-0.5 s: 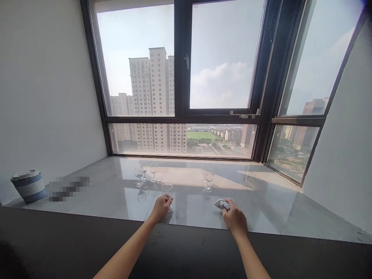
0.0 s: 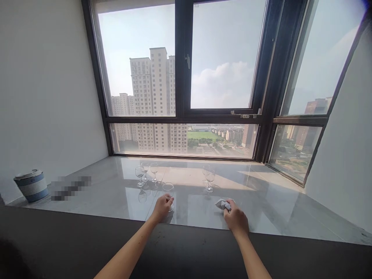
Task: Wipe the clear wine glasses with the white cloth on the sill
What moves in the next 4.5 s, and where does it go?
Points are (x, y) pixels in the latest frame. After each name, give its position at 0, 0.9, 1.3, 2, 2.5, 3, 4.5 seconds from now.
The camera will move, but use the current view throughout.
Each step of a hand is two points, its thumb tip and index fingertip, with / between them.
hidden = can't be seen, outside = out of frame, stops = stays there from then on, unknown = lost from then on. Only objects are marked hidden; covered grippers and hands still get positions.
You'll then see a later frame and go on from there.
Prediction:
right hand: (229, 208)/(225, 203) (229, 208)/(225, 203) (229, 208)/(225, 203) (228, 208)/(225, 204) (222, 209)/(222, 200) (222, 201)/(222, 193) (160, 185)/(163, 177)

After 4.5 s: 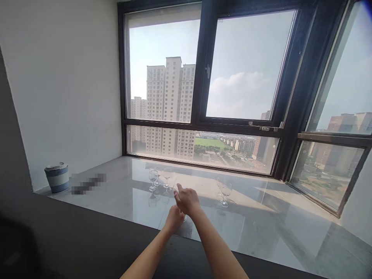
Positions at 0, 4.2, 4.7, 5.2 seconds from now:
clear wine glass: hidden (178, 223) (158, 207) (174, 200)
left hand: (183, 210)/(185, 213) (176, 242)/(176, 245) (174, 204)/(165, 215) (183, 201)/(178, 202)

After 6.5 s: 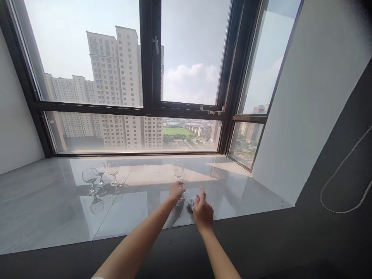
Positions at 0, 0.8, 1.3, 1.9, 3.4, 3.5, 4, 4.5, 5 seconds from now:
clear wine glass: (90, 180) (90, 180) (90, 180) (90, 180) (109, 189) (118, 194) (137, 197) stops
left hand: (185, 190)/(185, 186) (184, 191)/(181, 188) (182, 190)/(181, 187) (154, 189)/(152, 192) (116, 199)/(118, 198) (124, 205)/(127, 203) (144, 212)/(146, 212) stops

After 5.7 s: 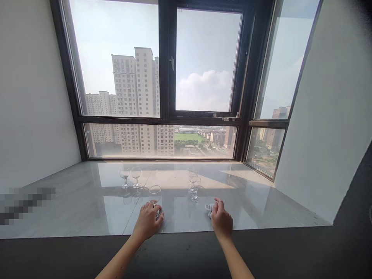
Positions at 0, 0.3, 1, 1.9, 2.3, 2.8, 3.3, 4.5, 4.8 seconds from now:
white cloth: (210, 209) (210, 209) (211, 205) (149, 186) (148, 189) hidden hidden (156, 185) (164, 181)
left hand: (162, 212)/(161, 212) (163, 213)/(162, 204) (165, 215)/(165, 206) (165, 216)/(166, 204) (165, 216)/(165, 209) (164, 217)/(166, 206) stops
right hand: (216, 204)/(215, 200) (216, 204)/(215, 200) (214, 207)/(213, 200) (152, 188)/(152, 175) (147, 186)/(150, 180) (148, 187)/(148, 180) (149, 186)/(149, 183) (164, 178)/(159, 180) (175, 177)/(171, 176)

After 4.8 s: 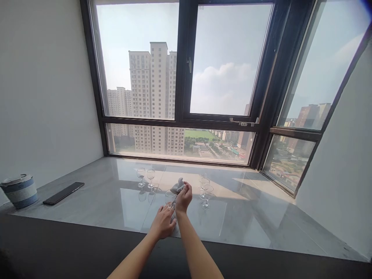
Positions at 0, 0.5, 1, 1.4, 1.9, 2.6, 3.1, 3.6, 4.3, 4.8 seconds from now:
white cloth: (178, 187) (174, 202) (172, 210) (188, 210) (200, 216) (203, 214) stops
clear wine glass: (170, 201) (155, 204) (155, 202) (154, 203) (163, 201) (188, 180) (193, 178) stops
left hand: (175, 220)/(178, 208) (171, 221)/(171, 198) (171, 219)/(169, 196) (169, 220)/(170, 197) (170, 219)/(175, 201) (192, 193)/(192, 185) (197, 189)/(196, 183) (187, 195)/(192, 189) (153, 187)/(153, 183) (155, 186)/(155, 186)
right hand: (189, 185)/(184, 182) (182, 196)/(179, 194) (179, 198)/(177, 197) (191, 207)/(191, 200) (203, 214)/(203, 206) (206, 214)/(206, 204) (207, 214)/(205, 208) (207, 213)/(204, 210) (206, 214)/(206, 213) (207, 213)/(205, 213)

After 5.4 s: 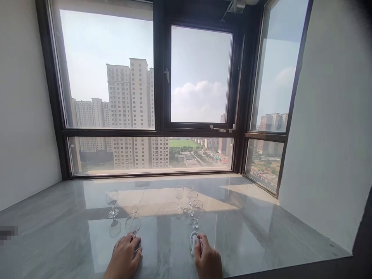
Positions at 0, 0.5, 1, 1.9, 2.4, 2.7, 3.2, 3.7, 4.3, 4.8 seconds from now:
white cloth: (195, 243) (194, 243) (195, 243) (196, 243) (196, 242) (196, 242) (196, 243) (196, 243) (196, 242) (177, 228)
clear wine glass: (133, 226) (133, 230) (134, 234) (133, 240) stops
left hand: (139, 248)/(141, 241) (142, 251)/(143, 247) (142, 257)/(143, 251) (141, 257)/(140, 259) stops
right hand: (198, 239)/(196, 238) (199, 240)/(196, 239) (199, 240)/(198, 238) (200, 241)/(199, 239) (200, 241)/(199, 240) (200, 241)/(199, 240) (200, 241)/(199, 240) (200, 240)/(199, 240) (199, 241)/(198, 240) (179, 222)/(179, 216)

